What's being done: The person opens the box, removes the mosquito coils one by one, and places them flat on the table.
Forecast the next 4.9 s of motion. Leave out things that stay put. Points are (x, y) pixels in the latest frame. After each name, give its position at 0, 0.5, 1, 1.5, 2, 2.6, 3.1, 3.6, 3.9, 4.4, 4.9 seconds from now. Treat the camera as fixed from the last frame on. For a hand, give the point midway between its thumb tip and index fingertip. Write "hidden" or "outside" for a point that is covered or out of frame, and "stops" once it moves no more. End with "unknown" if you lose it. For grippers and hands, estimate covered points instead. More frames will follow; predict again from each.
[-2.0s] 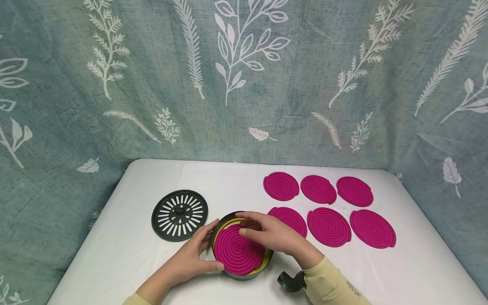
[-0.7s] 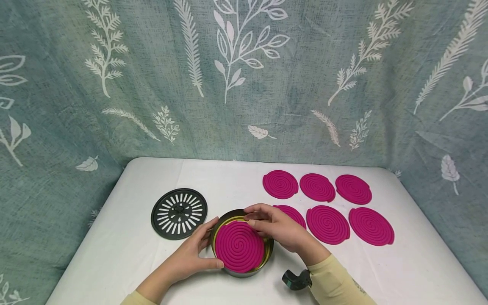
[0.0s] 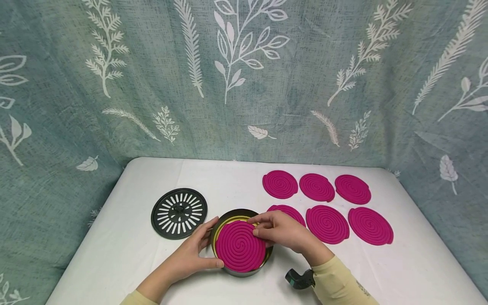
pink spiral mosquito coil: (241, 247) (242, 243) (254, 234) (272, 231) (285, 233) (299, 244) (302, 253) (299, 268) (298, 272) (296, 276) (295, 278)
right hand: (255, 225) (260, 221) (273, 216) (292, 216) (305, 219) (319, 227) (321, 235) (315, 246) (313, 250) (310, 254) (316, 251)

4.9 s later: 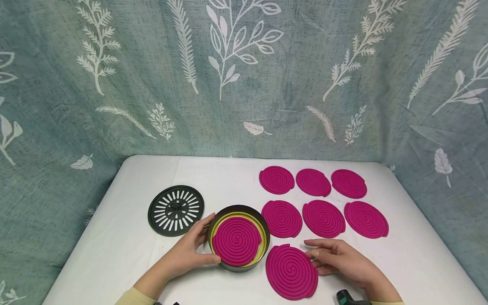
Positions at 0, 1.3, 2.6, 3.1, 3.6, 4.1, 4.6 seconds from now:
right hand: (312, 246) (317, 241) (295, 209) (272, 210) (258, 215) (243, 219) (239, 219)

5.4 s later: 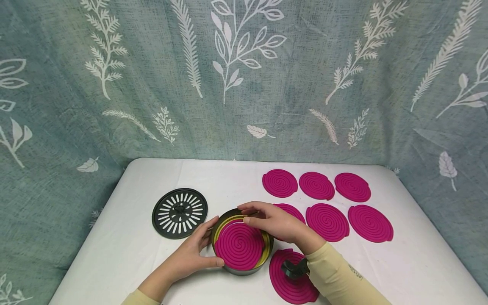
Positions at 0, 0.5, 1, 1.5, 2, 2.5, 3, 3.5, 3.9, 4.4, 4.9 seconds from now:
pink spiral mosquito coil: (239, 247) (240, 246) (242, 244) (244, 245) (245, 244) (248, 236) (266, 230) (292, 230) (310, 235) (331, 248) (349, 265)
right hand: (247, 213) (248, 212) (251, 214) (256, 222) (258, 222) (266, 214) (286, 211) (313, 214) (333, 221) (353, 236) (371, 253)

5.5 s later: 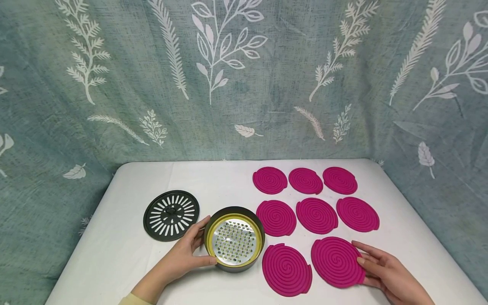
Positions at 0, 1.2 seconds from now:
right hand: (358, 248) (371, 245)

